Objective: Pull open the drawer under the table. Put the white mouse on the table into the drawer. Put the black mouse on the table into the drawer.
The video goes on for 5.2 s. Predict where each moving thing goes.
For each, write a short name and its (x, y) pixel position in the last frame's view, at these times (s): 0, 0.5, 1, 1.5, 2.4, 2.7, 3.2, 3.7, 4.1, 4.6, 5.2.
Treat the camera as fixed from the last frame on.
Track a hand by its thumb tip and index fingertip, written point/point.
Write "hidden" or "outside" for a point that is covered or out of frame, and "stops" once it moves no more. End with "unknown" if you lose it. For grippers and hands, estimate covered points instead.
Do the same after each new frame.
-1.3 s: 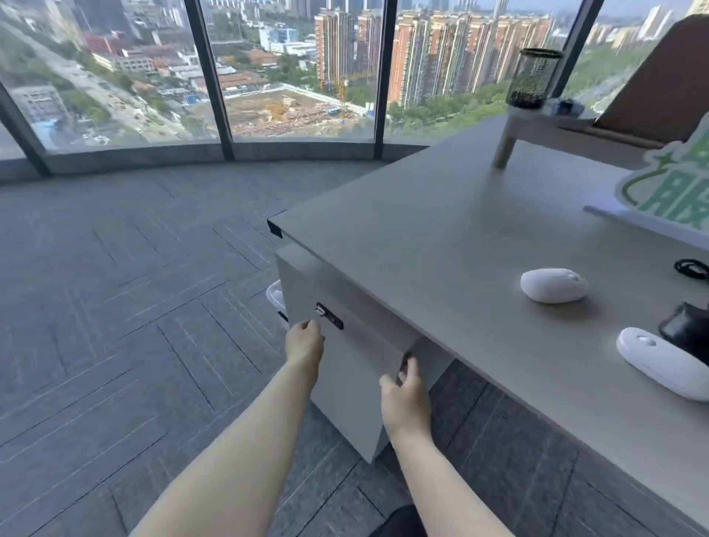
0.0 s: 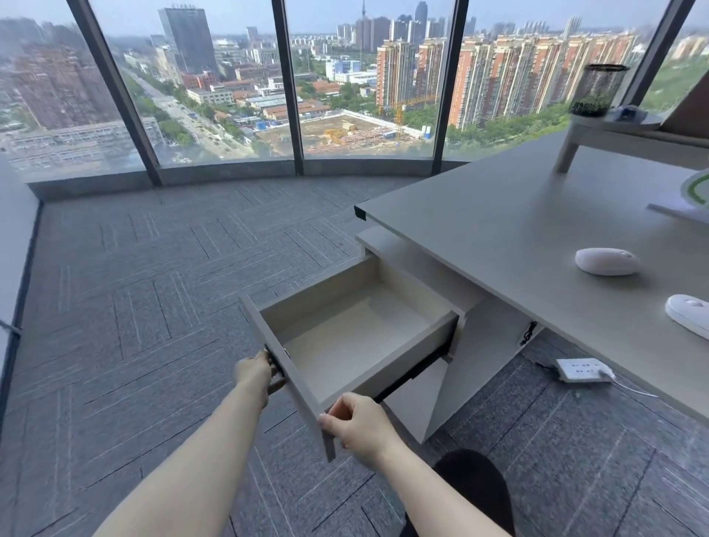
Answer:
rounded white mouse: (606, 261) (606, 261) (613, 259) (543, 237) (346, 324) (345, 327) stops
slim white mouse: (689, 314) (689, 314) (708, 310) (627, 267) (377, 327) (382, 330) (389, 336) stops
small black wired mouse: outside outside outside outside outside outside outside outside outside (368, 221) (314, 339)
glossy black wired mouse: hidden hidden outside outside outside outside outside outside outside (448, 235) (336, 347)
left hand: (268, 352)/(278, 353) (335, 282)/(336, 274) (615, 268)/(599, 242) (561, 246)/(529, 220) (357, 325)/(332, 324) (356, 289)/(347, 285) (659, 275)/(641, 259) outside outside (378, 231)/(348, 205) (312, 353)/(301, 336)
right hand: (315, 418)/(331, 427) (475, 314)/(465, 310) (678, 320)/(688, 292) (606, 270)/(619, 239) (378, 333)/(381, 320) (389, 294)/(388, 286) outside outside outside (429, 252)/(442, 219) (339, 359)/(341, 332)

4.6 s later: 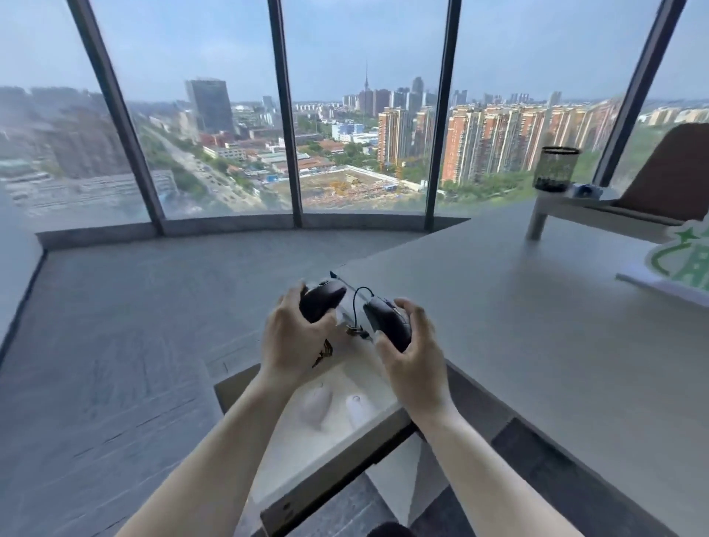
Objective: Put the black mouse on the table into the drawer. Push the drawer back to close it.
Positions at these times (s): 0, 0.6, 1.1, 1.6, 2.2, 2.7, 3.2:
grey desk drawer: (316, 432) (316, 432) (316, 432) (310, 415) (344, 393) (369, 367) (379, 358)
small black wired mouse: (321, 300) (276, 410) (263, 442) (263, 442) (263, 442) hidden hidden
glossy black wired mouse: (388, 322) (299, 421) (304, 443) (304, 443) (304, 443) (304, 443) hidden
left hand: (332, 309)/(306, 282) (275, 427)/(267, 407) (268, 390)/(267, 381) (217, 462)/(226, 447) (293, 426)/(298, 405) (360, 383)/(362, 371) (377, 355)/(381, 362)
right hand: (377, 333)/(390, 301) (302, 434)/(309, 403) (311, 415)/(306, 412) outside/(257, 528) (325, 470)/(344, 472) (397, 414)/(439, 403) (421, 396)/(432, 402)

